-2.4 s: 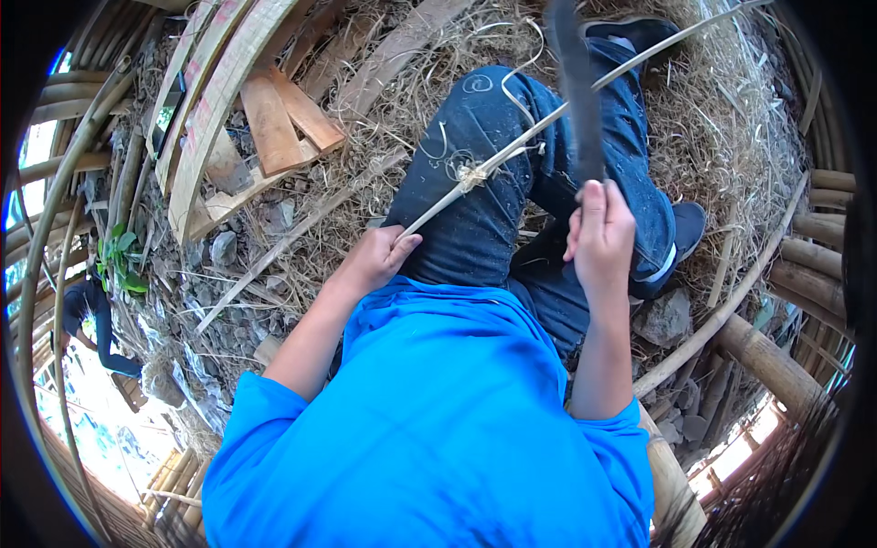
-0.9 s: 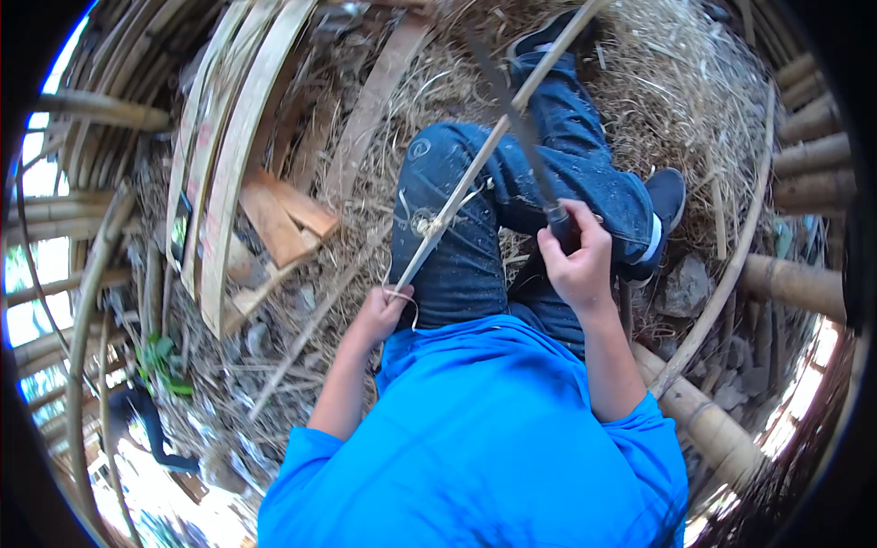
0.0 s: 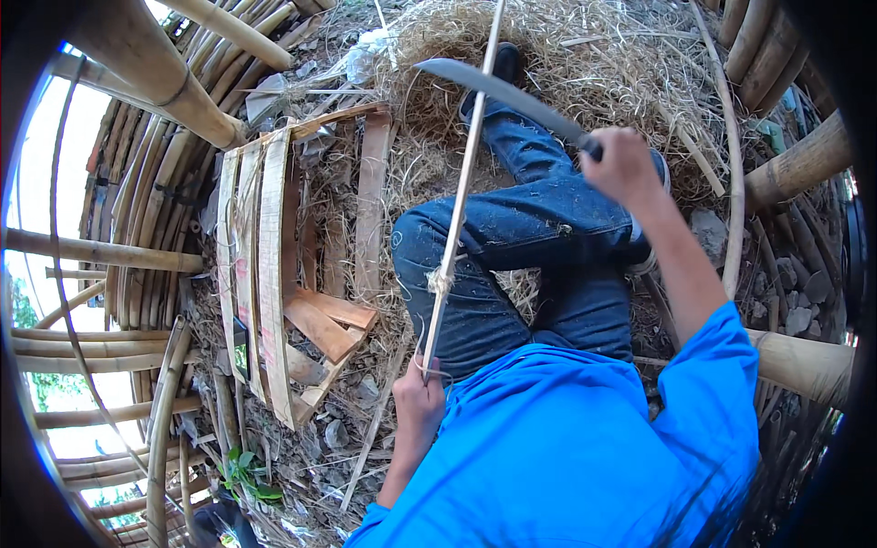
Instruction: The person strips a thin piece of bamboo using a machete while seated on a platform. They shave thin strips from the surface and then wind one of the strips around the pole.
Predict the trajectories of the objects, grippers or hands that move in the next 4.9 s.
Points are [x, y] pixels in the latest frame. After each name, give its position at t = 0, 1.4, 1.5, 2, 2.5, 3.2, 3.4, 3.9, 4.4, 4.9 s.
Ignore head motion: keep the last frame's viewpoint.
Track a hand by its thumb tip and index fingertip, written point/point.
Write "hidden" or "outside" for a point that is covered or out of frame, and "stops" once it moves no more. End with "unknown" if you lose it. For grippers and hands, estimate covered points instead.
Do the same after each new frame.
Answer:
machete with dark handle: [518, 100] [440, 204] [440, 202] [596, 61] [433, 198] [538, 47] [455, 101] [456, 50] [483, 43] [458, 78]
long thin bamboo strip: [466, 178] [450, 205] [450, 203] [449, 202] [455, 191] [429, 191] [434, 190] [430, 184] [447, 177] [417, 176]
left hand: [435, 355]/[432, 366] [452, 336]/[457, 352] [451, 336]/[457, 353] [450, 345]/[453, 364] [447, 351]/[456, 367] [441, 355]/[449, 369] [440, 352]/[448, 367] [439, 353]/[449, 370] [441, 347]/[448, 363] [435, 345]/[443, 361]
right hand: [585, 148]/[591, 149] [504, 186]/[508, 177] [504, 181]/[507, 174] [609, 86]/[619, 94] [503, 186]/[509, 178] [548, 69]/[557, 76] [507, 119]/[515, 120] [494, 81]/[507, 81] [509, 84]/[515, 88] [470, 107]/[476, 112]

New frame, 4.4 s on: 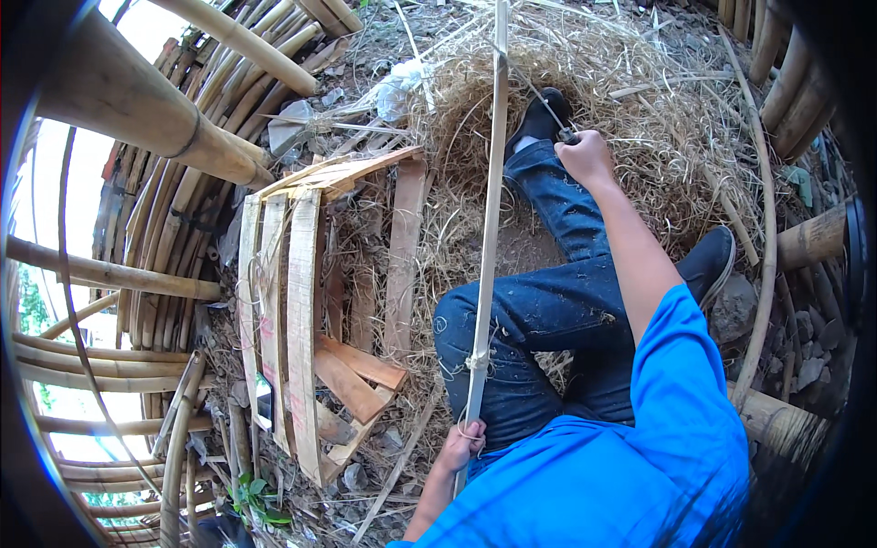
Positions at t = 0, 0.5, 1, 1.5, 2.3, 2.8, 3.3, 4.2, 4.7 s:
machete with dark handle: [536, 93] [517, 145] [451, 293] [453, 279] [478, 166] [622, 174] [462, 244] [457, 248] [483, 250]
long thin bamboo strip: [489, 240] [458, 238] [472, 244] [472, 244] [491, 275] [496, 258] [512, 328] [510, 302] [499, 281]
left hand: [474, 416]/[480, 431] [468, 413]/[475, 428] [475, 410]/[477, 426] [481, 409]/[485, 426] [477, 419]/[484, 431] [470, 422]/[475, 436] [495, 423]/[472, 398] [495, 431]/[482, 426] [472, 421]/[479, 432]
right hand: [562, 143]/[567, 147] [529, 181]/[533, 186] [522, 284]/[533, 271] [528, 257]/[531, 248] [553, 160]/[558, 153] [615, 192]/[628, 204] [507, 289]/[524, 282] [506, 295]/[522, 290] [548, 265]/[557, 258]

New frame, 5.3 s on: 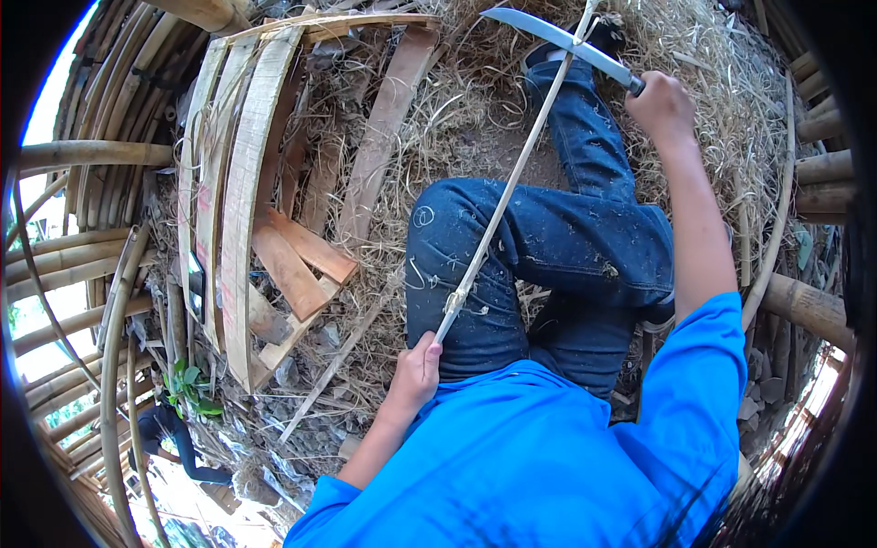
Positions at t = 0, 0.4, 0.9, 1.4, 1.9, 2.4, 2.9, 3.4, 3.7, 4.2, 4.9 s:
machete with dark handle: [570, 44] [590, 8] [499, 138] [615, 7] [613, 44] outside [541, 57] outside [609, 0] hidden [728, 184]
long thin bamboo strip: [513, 185] [517, 157] [517, 144] [526, 131] [527, 131] [526, 130] [516, 105] [521, 94] [514, 99] [559, 130] [541, 137]
right hand: [632, 82]/[642, 88] [648, 64]/[663, 67] [590, 150]/[602, 145] [659, 79]/[669, 82] [649, 120]/[653, 128] [694, 43]/[699, 48] [615, 117]/[622, 122] [700, 25]/[704, 29] [661, 79]/[668, 80] unknown

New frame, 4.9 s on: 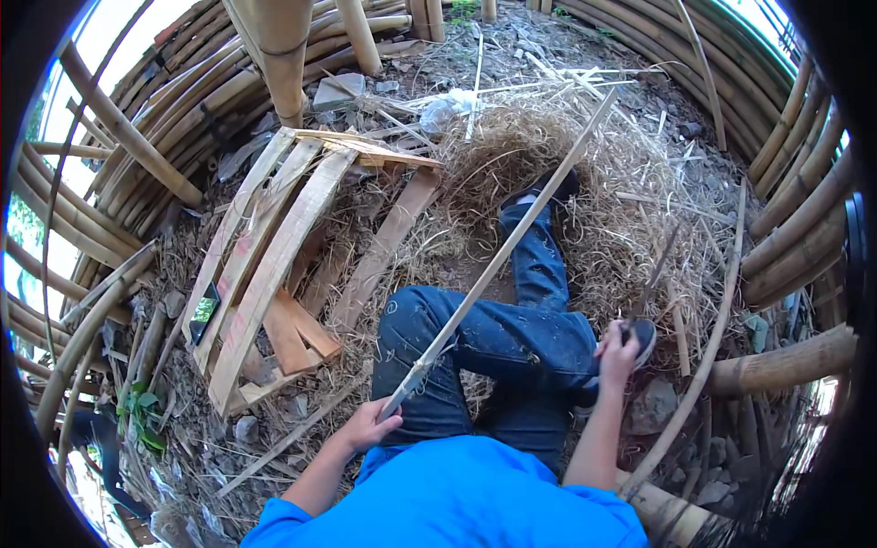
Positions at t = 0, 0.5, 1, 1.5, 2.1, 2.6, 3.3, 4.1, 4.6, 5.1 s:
machete with dark handle: [650, 285] [481, 341] [505, 312] [456, 377] [678, 141] [573, 106] [633, 97] [660, 198] [716, 292] [703, 298]
long thin bamboo strip: [499, 260] [573, 287] [572, 315] [584, 305] [578, 259] [502, 170] [504, 198] [573, 293] [602, 379] [605, 378]
left hand: [399, 409]/[395, 416] [427, 444]/[425, 448] [411, 475]/[408, 470] [406, 475]/[404, 475] [413, 437]/[407, 439] [387, 371]/[390, 379] [360, 404]/[362, 410] [376, 441]/[376, 442] [385, 444]/[384, 445] [384, 446]/[388, 444]
right hand: [616, 312]/[612, 320] [537, 398]/[553, 399] [620, 358]/[623, 354] [562, 418]/[575, 410] [697, 226]/[696, 237] [584, 159]/[592, 174] [645, 151]/[624, 177] [689, 263]/[676, 291] [716, 355]/[711, 360] [712, 363]/[703, 374]

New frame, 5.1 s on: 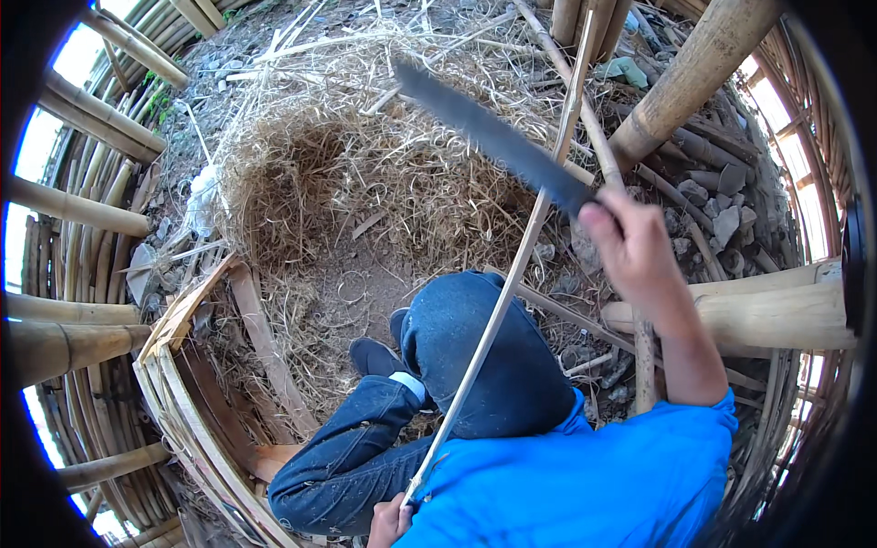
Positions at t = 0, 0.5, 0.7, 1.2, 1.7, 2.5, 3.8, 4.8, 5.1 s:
machete with dark handle: [500, 142] [505, 168] [497, 131] [536, 155] [522, 163] [513, 179] [461, 343] [468, 351] [497, 378]
long thin bamboo strip: [518, 267] [515, 267] [502, 264] [519, 278] [515, 276] [513, 290] [524, 288] [508, 316] [498, 335]
left hand: [407, 499]/[413, 490] [419, 496]/[422, 496] [419, 500]/[420, 506] [423, 496]/[421, 505] [424, 496]/[427, 499] [424, 497]/[422, 505] [429, 496]/[427, 500] stops
right hand: [583, 201]/[589, 209] [583, 218]/[589, 226] [573, 209]/[580, 218] [598, 226]/[599, 229] [599, 223]/[597, 230] [599, 233]/[598, 245] [535, 376]/[549, 365] [519, 411]/[528, 402] [516, 428]/[525, 416]

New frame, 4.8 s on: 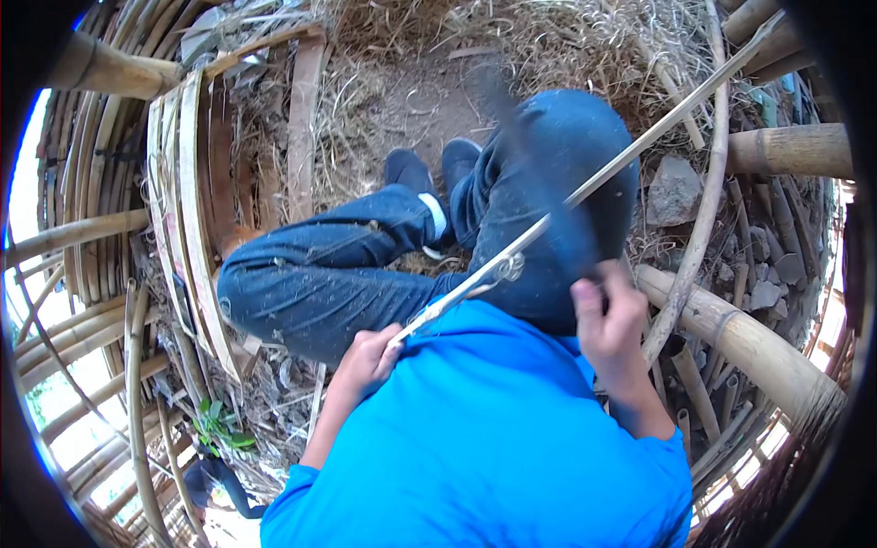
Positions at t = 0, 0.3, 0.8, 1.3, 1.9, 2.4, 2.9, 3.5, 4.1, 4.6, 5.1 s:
machete with dark handle: [545, 185] [559, 233] [479, 232] [481, 228] [479, 225] [535, 192] [449, 263] [470, 229] [543, 153] [474, 188] outside
long thin bamboo strip: [582, 193] [567, 202] [560, 201] [561, 203] [565, 194] [566, 189] [552, 187] [563, 185] [521, 139] [614, 120] [558, 58]
left hand: [402, 333]/[397, 340] [406, 336]/[399, 341] [405, 334]/[400, 339] [408, 333]/[403, 336] [410, 331]/[403, 335] [407, 328]/[402, 334] [408, 328]/[400, 332] [408, 323]/[402, 328] [395, 319]/[394, 322] [471, 312]/[462, 300] [439, 294]/[423, 287]
right hand: [563, 282]/[573, 280] [548, 300]/[559, 296] [535, 305]/[544, 298] [530, 304]/[537, 294] [526, 307]/[538, 299] [534, 299]/[533, 304] [512, 313]/[517, 325] [519, 308]/[530, 304] [559, 287]/[568, 270] [591, 239]/[611, 227] [729, 40]/[742, 58]

